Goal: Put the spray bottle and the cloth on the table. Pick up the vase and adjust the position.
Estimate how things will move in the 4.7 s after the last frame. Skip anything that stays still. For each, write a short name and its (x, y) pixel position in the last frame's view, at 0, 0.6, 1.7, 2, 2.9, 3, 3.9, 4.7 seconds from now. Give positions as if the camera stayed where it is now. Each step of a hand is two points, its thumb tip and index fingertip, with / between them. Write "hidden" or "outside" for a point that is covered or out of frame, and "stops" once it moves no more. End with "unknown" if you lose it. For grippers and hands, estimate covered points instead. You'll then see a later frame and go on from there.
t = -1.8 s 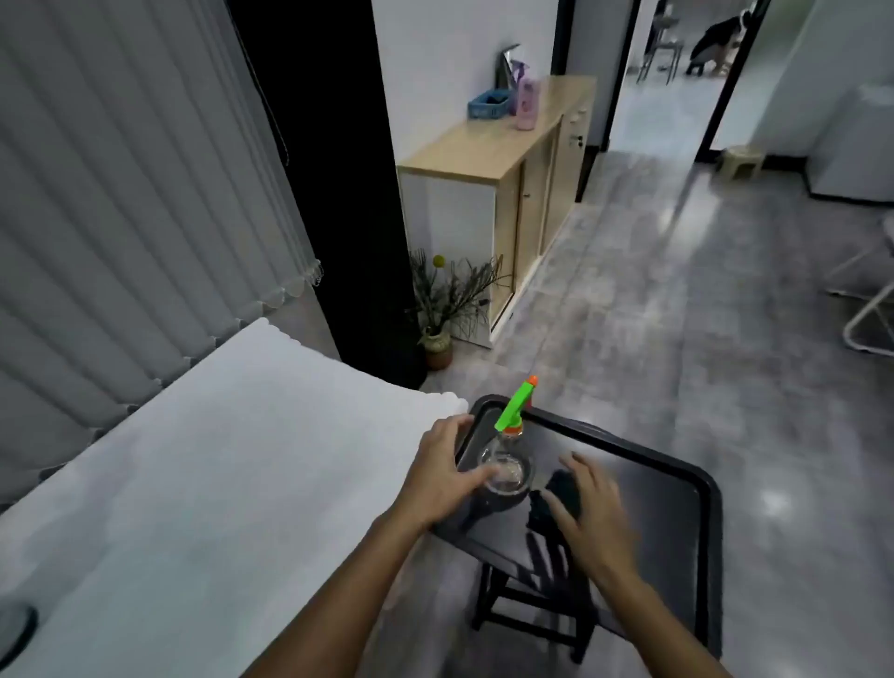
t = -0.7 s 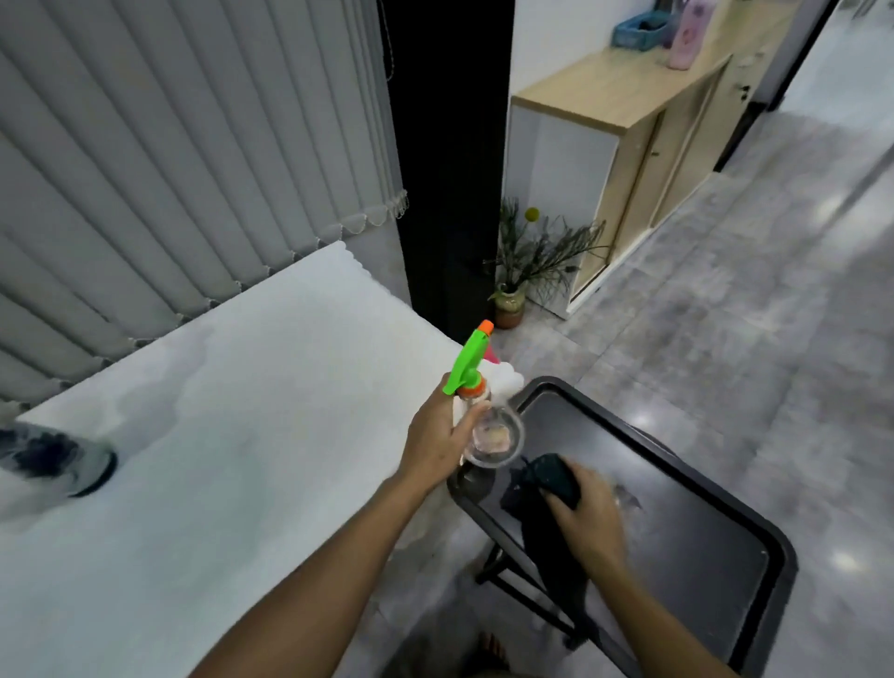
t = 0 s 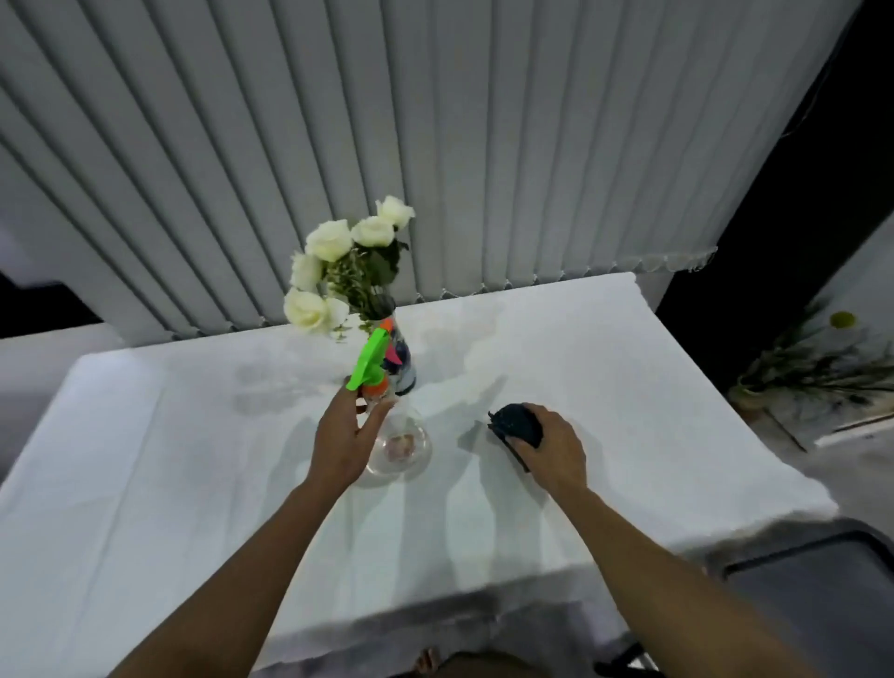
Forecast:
clear spray bottle with green nozzle: (388, 417) (318, 419) (314, 466) (321, 473) (317, 456) (315, 460) (283, 447) (281, 447)
dark folded cloth: (515, 426) (461, 432) (466, 437) stops
blue and white vase with white roses: (394, 352) (394, 352) (390, 331) (393, 331) (389, 324) (387, 324) (381, 345) (383, 360)
left hand: (390, 397)/(379, 381) (318, 407)/(309, 392) (335, 365)/(333, 394) (361, 382)/(344, 408) (343, 353)/(324, 379) (339, 355)/(320, 381) (274, 378)/(269, 394) (266, 397)/(250, 394)
right hand: (509, 434)/(520, 408) (459, 415)/(476, 410) (354, 281)/(387, 263) (358, 278)/(395, 260) (346, 271)/(389, 252) (347, 271)/(390, 251) (364, 306)/(380, 280) (372, 338)/(398, 304)

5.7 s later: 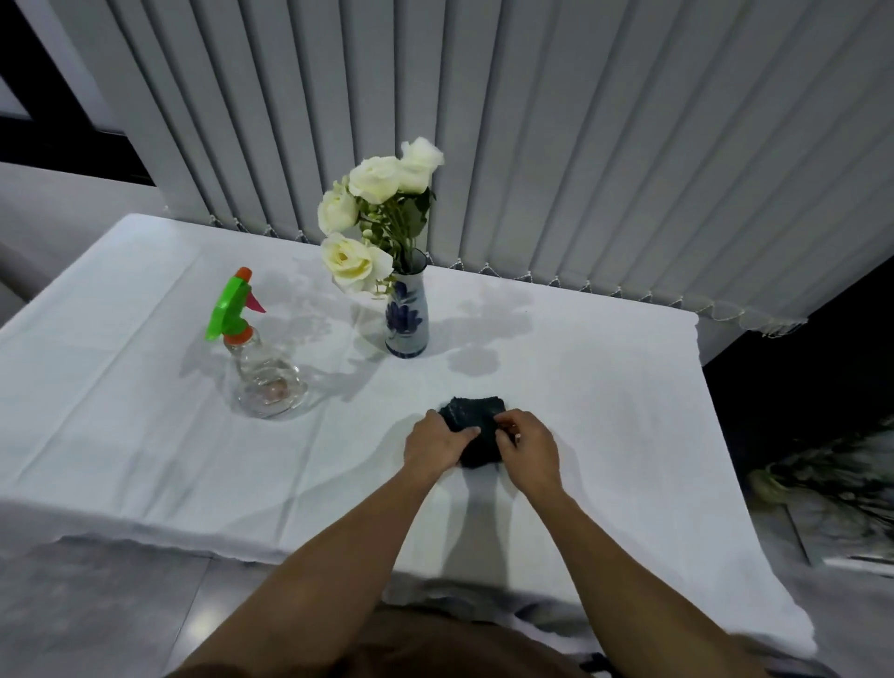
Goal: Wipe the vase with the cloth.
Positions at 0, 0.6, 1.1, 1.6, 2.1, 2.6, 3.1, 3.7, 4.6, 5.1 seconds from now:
dark folded cloth: (476, 426) (504, 412) (497, 394) (475, 370) (475, 362) (405, 319) (404, 306) (405, 293) (450, 259) (434, 317)
blue and white vase with white roses: (407, 308) (407, 308) (407, 308) (407, 309) (407, 304) (412, 302) (410, 298) (414, 293) (431, 315) (424, 289)
left hand: (478, 425)/(446, 430) (485, 403)/(490, 405) (469, 380)/(478, 391) (401, 303)/(385, 284) (417, 251)/(394, 237) (413, 232)/(409, 231) (418, 217)/(417, 222) (427, 215)/(424, 215) (448, 234)/(451, 235) (433, 207)/(428, 207)
right hand: (504, 436)/(498, 421) (512, 410)/(500, 416) (502, 379)/(483, 377) (485, 377)/(482, 367) (487, 367)/(493, 358) (403, 354)/(425, 319) (414, 345)/(429, 309) (411, 327)/(420, 292) (462, 264)/(458, 253) (443, 330)/(455, 310)

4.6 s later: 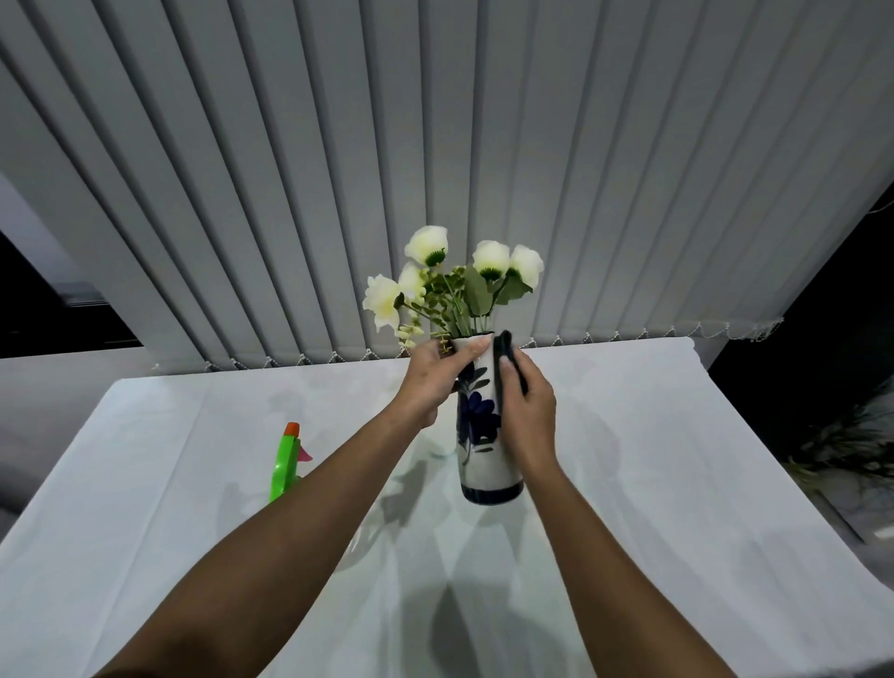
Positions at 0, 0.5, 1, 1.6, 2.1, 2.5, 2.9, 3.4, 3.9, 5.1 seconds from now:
dark folded cloth: (506, 366) (508, 429) (515, 413) (508, 367) (517, 443) (490, 493) (528, 424) (487, 378) (502, 432) (495, 395)
blue and white vase with white roses: (482, 417) (465, 392) (473, 391) (486, 403) (474, 387) (476, 389) (467, 396) (472, 417) (456, 408) (463, 407)
left hand: (486, 338)/(489, 339) (463, 316)/(458, 318) (472, 314)/(468, 312) (484, 324)/(481, 327) (468, 309)/(458, 313) (471, 280)/(457, 292) (473, 292)/(444, 287) (494, 318)/(467, 324) (489, 328)/(446, 320) (470, 312)/(455, 323)
right hand: (504, 362)/(493, 351) (505, 432)/(506, 407) (519, 412)/(517, 390) (512, 367)/(496, 356) (483, 451)/(499, 418) (508, 436)/(475, 432) (513, 425)/(515, 409) (484, 397)/(477, 351) (509, 447)/(496, 411) (490, 395)/(491, 363)

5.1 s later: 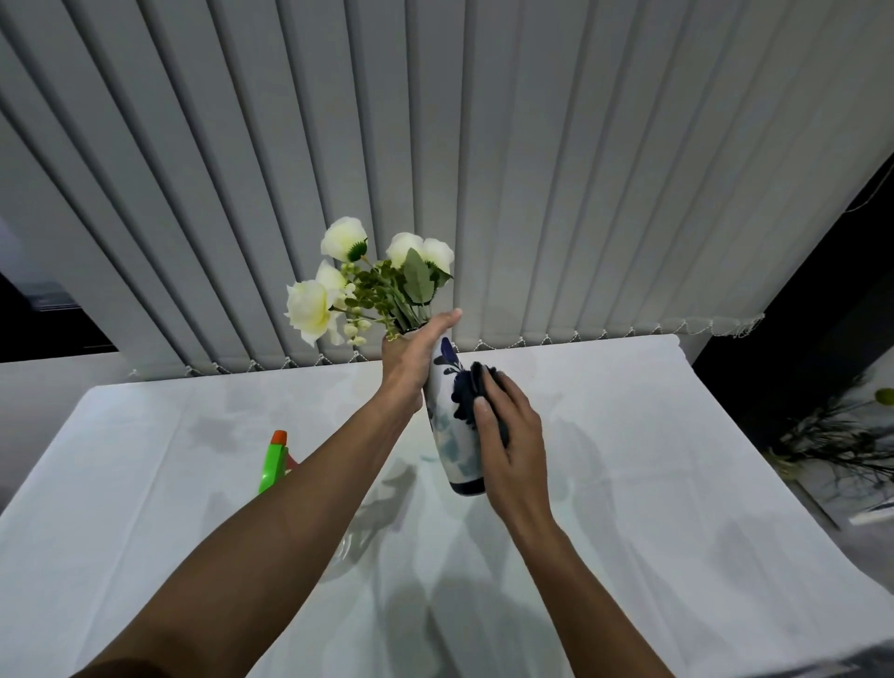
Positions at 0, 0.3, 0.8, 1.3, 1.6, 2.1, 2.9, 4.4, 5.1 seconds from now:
dark folded cloth: (489, 398) (463, 439) (481, 365) (460, 430) (478, 366) (501, 436) (483, 383) (506, 414) (458, 414)
blue and white vase with white roses: (455, 411) (440, 386) (464, 415) (440, 379) (459, 413) (449, 392) (460, 414) (447, 393) (433, 374)
left hand: (462, 314)/(446, 325) (451, 308)/(434, 317) (477, 315)/(469, 328) (459, 300)/(446, 305) (477, 317)/(468, 326) (453, 295)/(437, 307) (475, 304)/(465, 312) (451, 278)/(432, 282) (449, 276)/(438, 272)
right hand: (484, 399)/(484, 366) (455, 468)/(448, 432) (479, 368)/(481, 335) (450, 442)/(440, 412) (472, 374)/(475, 339) (466, 455)/(498, 406) (471, 394)/(473, 348) (500, 395)/(491, 390) (448, 441)/(448, 399)

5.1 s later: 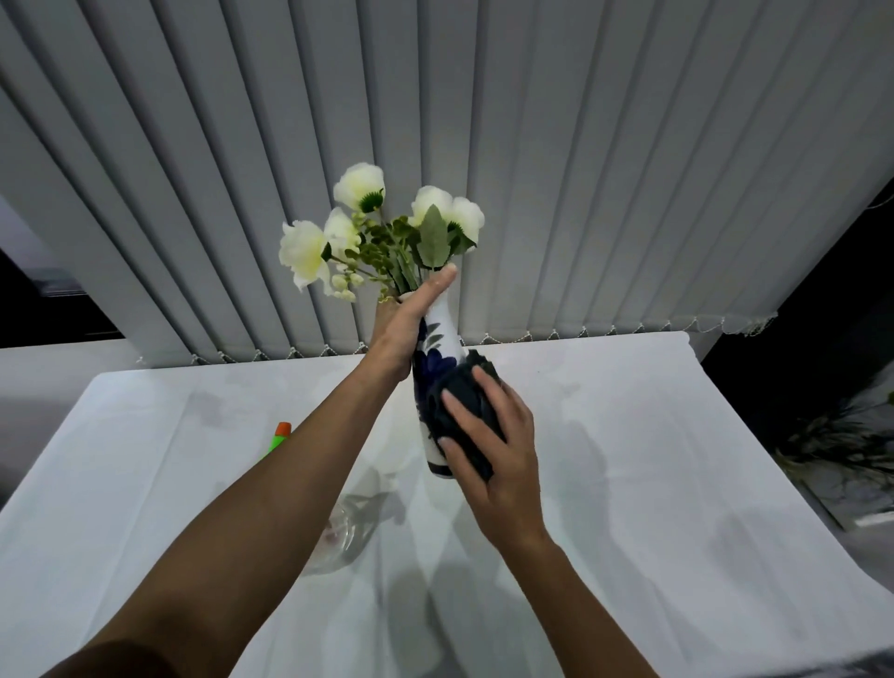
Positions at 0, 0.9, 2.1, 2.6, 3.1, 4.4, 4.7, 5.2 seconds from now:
dark folded cloth: (464, 410) (469, 441) (490, 494) (482, 320) (476, 331) (500, 468) (504, 483) (524, 414)
blue and white vase with white roses: (439, 369) (447, 367) (446, 374) (466, 392) (459, 399) (458, 365) (471, 366) (459, 388)
left hand: (457, 269)/(446, 264) (469, 262)/(453, 257) (434, 256)/(443, 264) (477, 271)/(477, 279) (473, 272)/(483, 298) (446, 245)/(442, 253) (456, 249)/(462, 268) (451, 263)/(470, 288)
right hand: (453, 437)/(454, 394) (457, 459)/(447, 430) (488, 444)/(463, 431) (490, 305)/(478, 284) (459, 345)/(457, 314) (503, 420)/(492, 407) (515, 435)/(488, 412) (529, 385)/(518, 374)

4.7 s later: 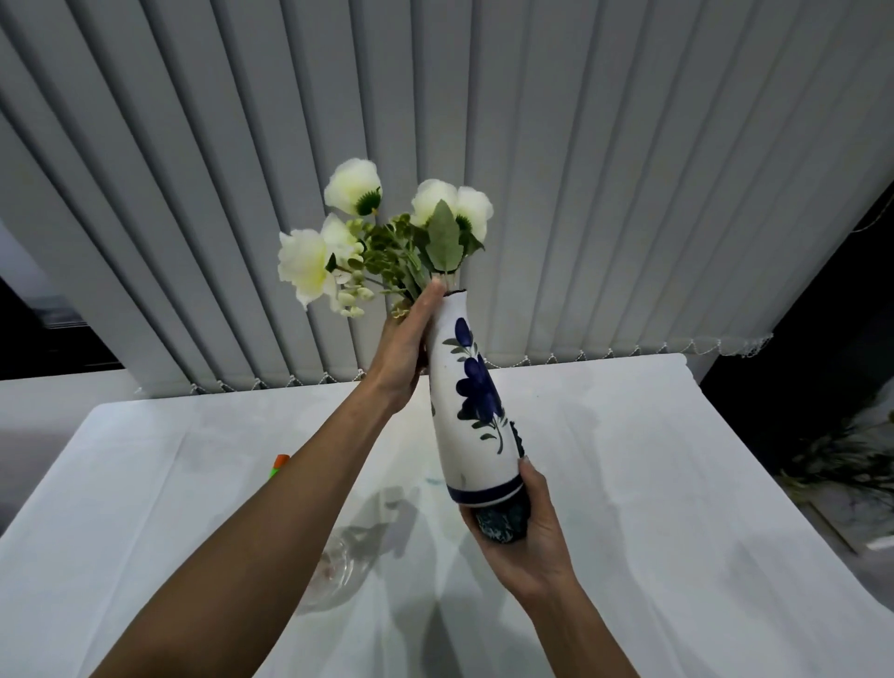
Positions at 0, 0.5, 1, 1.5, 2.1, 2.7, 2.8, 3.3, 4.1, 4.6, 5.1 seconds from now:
dark folded cloth: (503, 514) (522, 443) (477, 355) (485, 367) (474, 480) (488, 399) (489, 446) (489, 504) (476, 361) (448, 450) (512, 452)
blue and white vase with white roses: (468, 396) (457, 418) (465, 419) (464, 423) (431, 390) (450, 402) (436, 391) (452, 389) (458, 421) (438, 378) (451, 391)
left hand: (451, 283)/(458, 298) (447, 296)/(466, 319) (469, 292)/(480, 316) (472, 296)/(476, 318) (421, 271)/(420, 289) (449, 272)/(457, 290) (432, 264)/(439, 283) (435, 265)/(451, 286) (465, 304)/(464, 314) (440, 291)/(435, 299) (429, 276)/(429, 290)
right hand: (513, 466)/(486, 441) (526, 413)/(515, 402) (474, 357)/(463, 327) (479, 361)/(475, 331) (471, 490)/(459, 465) (495, 388)/(481, 379) (498, 418)/(479, 430) (488, 447)/(457, 424) (464, 366)/(464, 332) (433, 480)/(413, 456) (514, 442)/(510, 414)

